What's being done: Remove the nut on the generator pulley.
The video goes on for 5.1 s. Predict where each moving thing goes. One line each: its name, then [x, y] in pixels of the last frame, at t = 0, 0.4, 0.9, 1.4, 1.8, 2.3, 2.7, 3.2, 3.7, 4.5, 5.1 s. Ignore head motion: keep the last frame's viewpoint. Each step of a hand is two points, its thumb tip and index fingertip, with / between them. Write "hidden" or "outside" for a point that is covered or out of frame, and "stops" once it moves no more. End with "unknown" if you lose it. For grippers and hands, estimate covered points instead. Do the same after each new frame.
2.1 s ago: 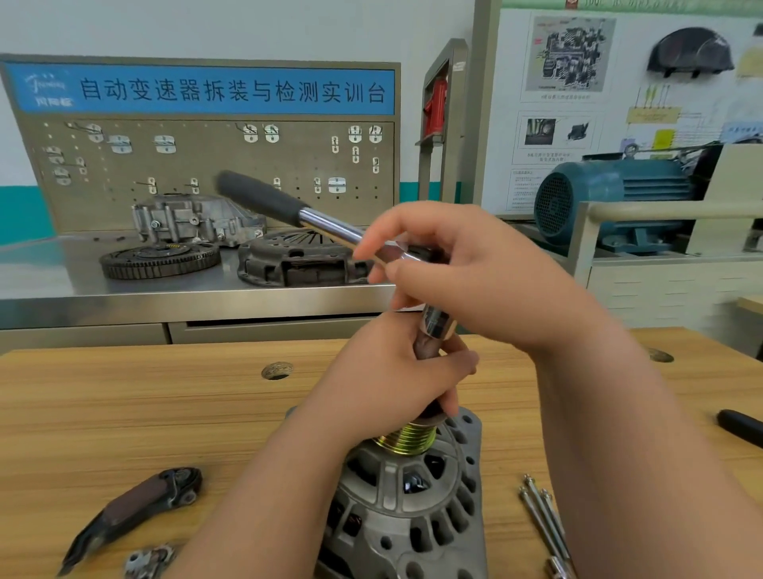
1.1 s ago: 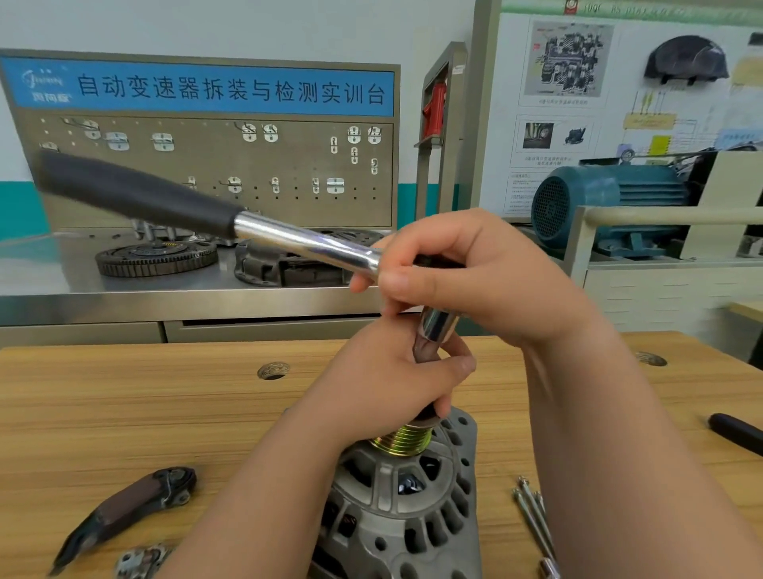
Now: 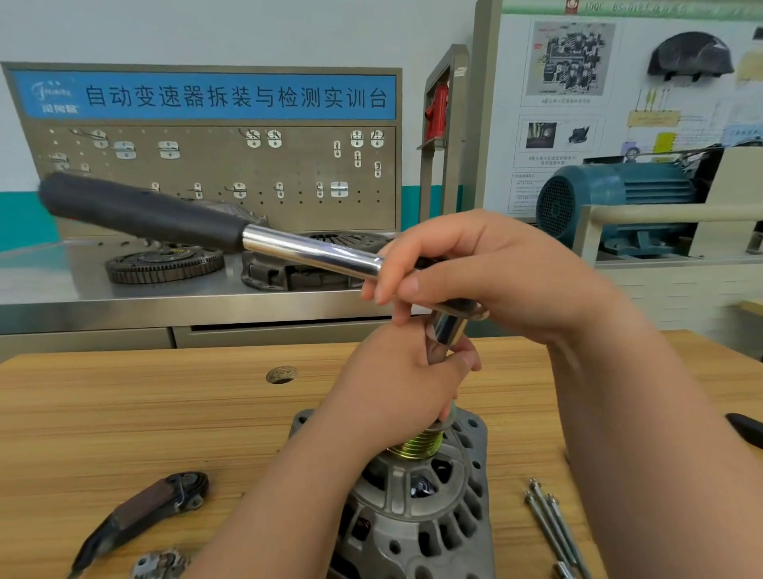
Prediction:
black-handled ratchet wrench with socket: [292, 247] [370, 234] [253, 280] [378, 234] [275, 257] [345, 232] [314, 230] [290, 238] [393, 227] [380, 231] [275, 246]
left hand: [471, 343]/[478, 364] [459, 337]/[471, 362] [471, 339]/[483, 355] [453, 347]/[474, 392] [470, 335]/[471, 351] [467, 338]/[459, 369] [467, 328]/[455, 364] [476, 343]/[466, 360] [420, 340]/[424, 370] [417, 344]/[420, 374] [466, 336]/[471, 352]
right hand: [394, 288]/[374, 298] [395, 257]/[374, 282] [356, 316]/[327, 310] [367, 256]/[380, 285] [352, 277]/[385, 309] [346, 262]/[398, 292] [351, 261]/[390, 296] [358, 275]/[398, 306] [385, 237]/[405, 259] [373, 246]/[398, 268] [373, 278]/[393, 307]

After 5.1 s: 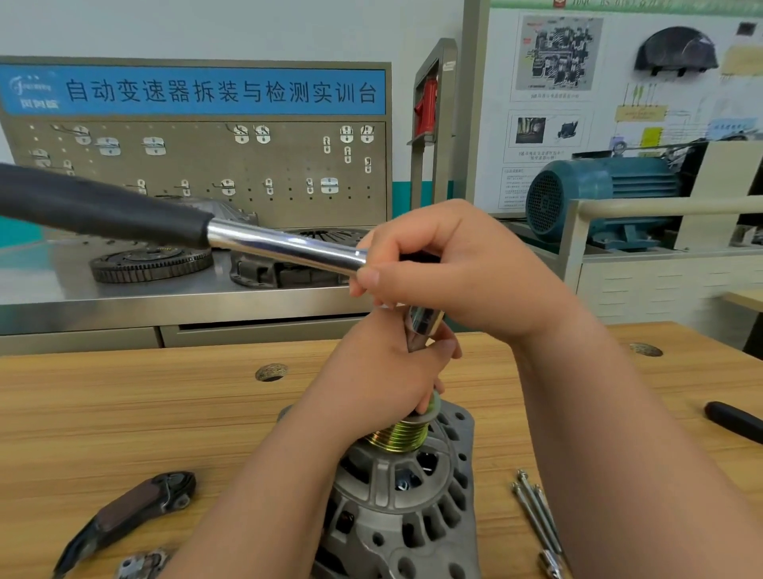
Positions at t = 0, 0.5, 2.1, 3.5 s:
black-handled ratchet wrench with socket: [256, 241] [342, 225] [343, 221] [363, 221]
left hand: [451, 330]/[456, 346] [447, 343]/[428, 368] [436, 347]/[433, 381] [404, 343]/[407, 356]
right hand: [356, 273]/[376, 302] [357, 257]/[382, 279] [344, 245]/[375, 270] [358, 235]/[378, 254]

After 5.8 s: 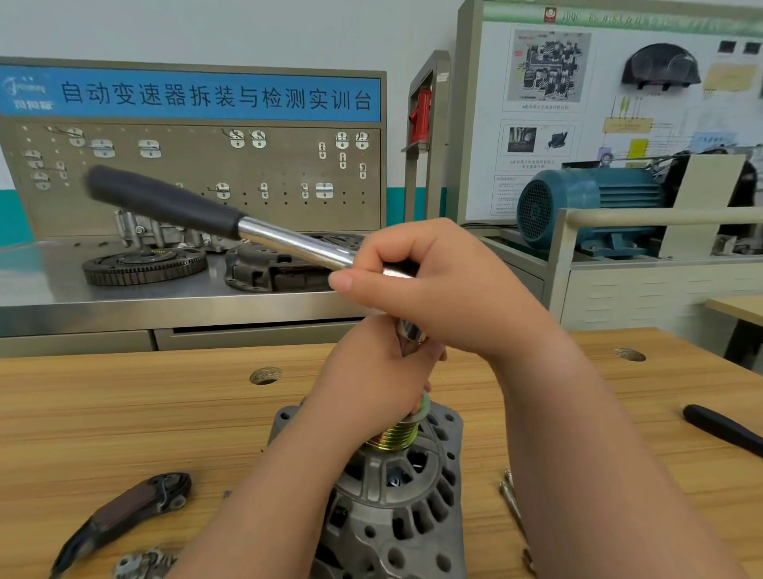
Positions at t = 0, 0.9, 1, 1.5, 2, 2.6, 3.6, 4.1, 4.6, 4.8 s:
black-handled ratchet wrench with socket: [280, 239] [309, 230] [364, 231] [255, 255] [346, 234] [349, 230] [371, 236] [253, 260] [338, 233] [255, 258]
left hand: [421, 342]/[422, 366] [412, 338]/[414, 372] [397, 335]/[395, 353] [439, 332]/[446, 358] [405, 348]/[398, 370] [395, 338]/[397, 359] unknown
right hand: [331, 273]/[373, 305] [329, 250]/[366, 295] [349, 238]/[375, 270] [353, 282]/[380, 313] [343, 259]/[376, 286] [340, 249]/[366, 273] [363, 248]/[375, 256] [349, 297]/[316, 273] [366, 256]/[352, 273] [353, 296]/[328, 298]

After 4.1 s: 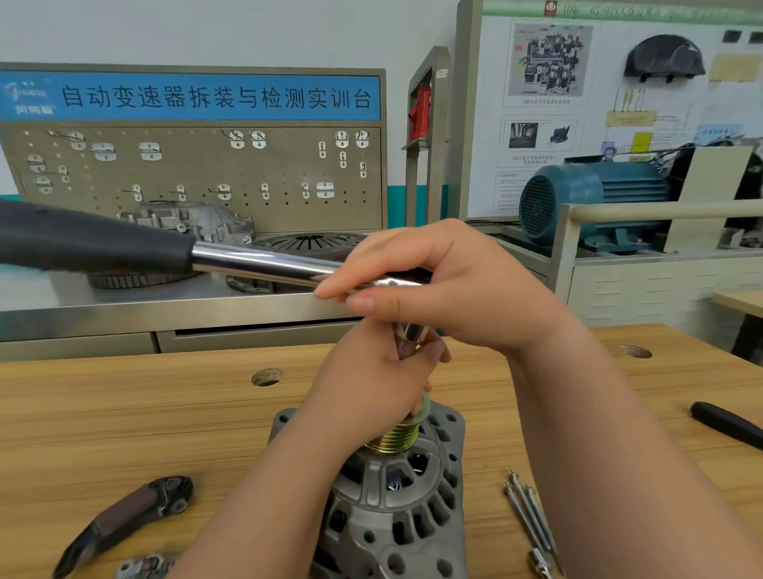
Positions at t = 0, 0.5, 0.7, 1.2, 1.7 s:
black-handled ratchet wrench with socket: [248, 261] [335, 232] [250, 260] [359, 234] [245, 268]
left hand: [439, 330]/[447, 349] [399, 353]/[386, 373] [442, 343]/[446, 353] [395, 350]/[394, 356] [438, 334]/[449, 350]
right hand: [345, 298]/[312, 274] [364, 255]/[349, 273] [350, 297]/[324, 300] [376, 249]/[358, 253] [348, 306]/[332, 300]

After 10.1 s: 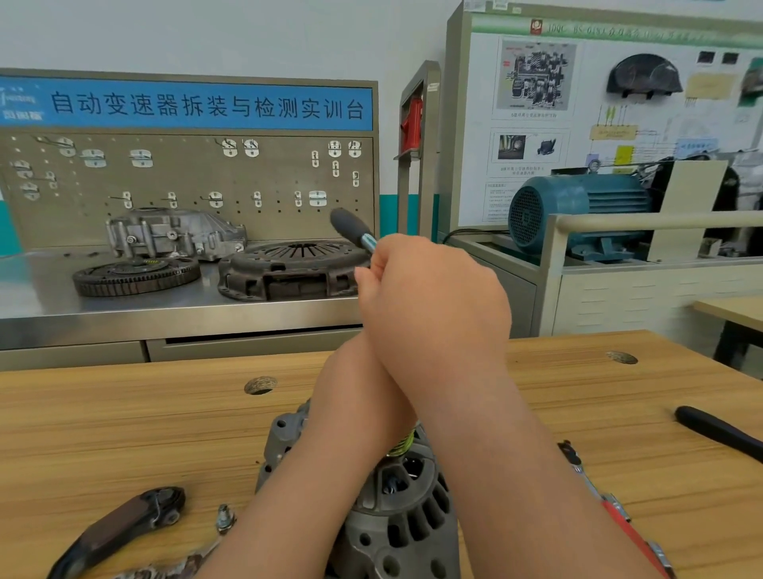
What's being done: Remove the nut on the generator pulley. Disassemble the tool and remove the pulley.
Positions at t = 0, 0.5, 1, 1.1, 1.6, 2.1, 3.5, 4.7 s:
black-handled ratchet wrench with socket: [368, 242] [255, 264] [354, 247] [315, 248] [322, 243] [277, 256] [577, 228] [659, 334]
steel pulley nut: hidden hidden hidden hidden hidden hidden [505, 315] [529, 439]
right hand: [353, 251]/[371, 270] [331, 307]/[354, 317] [341, 258]/[369, 282] [325, 273]/[352, 297] [327, 267]/[345, 291] [341, 300]/[320, 251] [589, 248]/[581, 247] [676, 364]/[669, 357]

